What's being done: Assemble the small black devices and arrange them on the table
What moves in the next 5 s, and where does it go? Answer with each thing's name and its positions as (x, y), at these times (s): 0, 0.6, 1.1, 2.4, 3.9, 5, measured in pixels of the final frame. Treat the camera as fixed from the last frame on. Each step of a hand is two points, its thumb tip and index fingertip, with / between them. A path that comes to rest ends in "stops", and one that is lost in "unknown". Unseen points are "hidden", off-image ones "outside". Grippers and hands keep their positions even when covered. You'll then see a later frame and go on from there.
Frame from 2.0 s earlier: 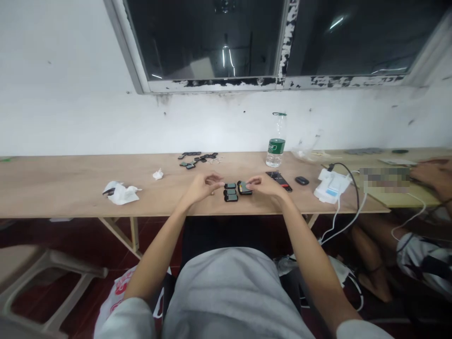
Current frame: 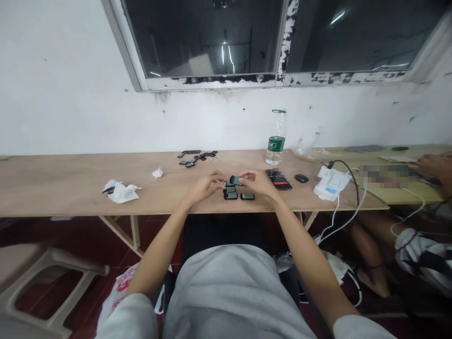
small black device with gray-green screen: (236, 181) (235, 182) (234, 185) (243, 188) stops
left hand: (226, 186)/(227, 183) (231, 183)/(232, 179) (233, 191)/(230, 182) (205, 191)/(204, 186) (201, 190)/(203, 189) (204, 189)/(206, 187)
right hand: (239, 179)/(239, 179) (236, 181)/(235, 180) (235, 184)/(233, 183) (246, 184)/(247, 188) (241, 187)/(237, 189) (231, 197)/(229, 195)

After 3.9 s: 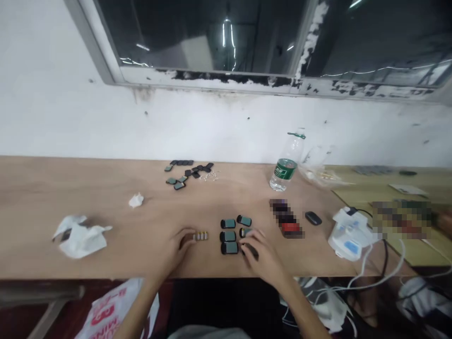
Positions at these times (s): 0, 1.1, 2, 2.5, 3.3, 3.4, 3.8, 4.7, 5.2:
small black device with gray-green screen: (230, 248) (234, 259) (238, 266) (234, 262) (230, 261) stops
small black device with gray-green screen: (228, 236) (228, 236) (228, 236) (228, 236) (228, 236) (228, 236) (229, 238) (237, 249) (235, 253)
left hand: (193, 238)/(196, 233) (197, 245)/(201, 238) (233, 272)/(232, 260) (234, 270)/(232, 252) (230, 269)/(233, 252) (225, 263)/(226, 247) (199, 247)/(202, 237) (226, 252)/(233, 244) (230, 258)/(228, 243)
right hand: (247, 245)/(241, 245) (234, 265)/(232, 259) (239, 269)/(236, 253) (236, 261)/(233, 251) (245, 245)/(237, 245) (244, 242)/(236, 243) (233, 238)/(233, 237) (239, 250)/(239, 241) (238, 256)/(236, 245)

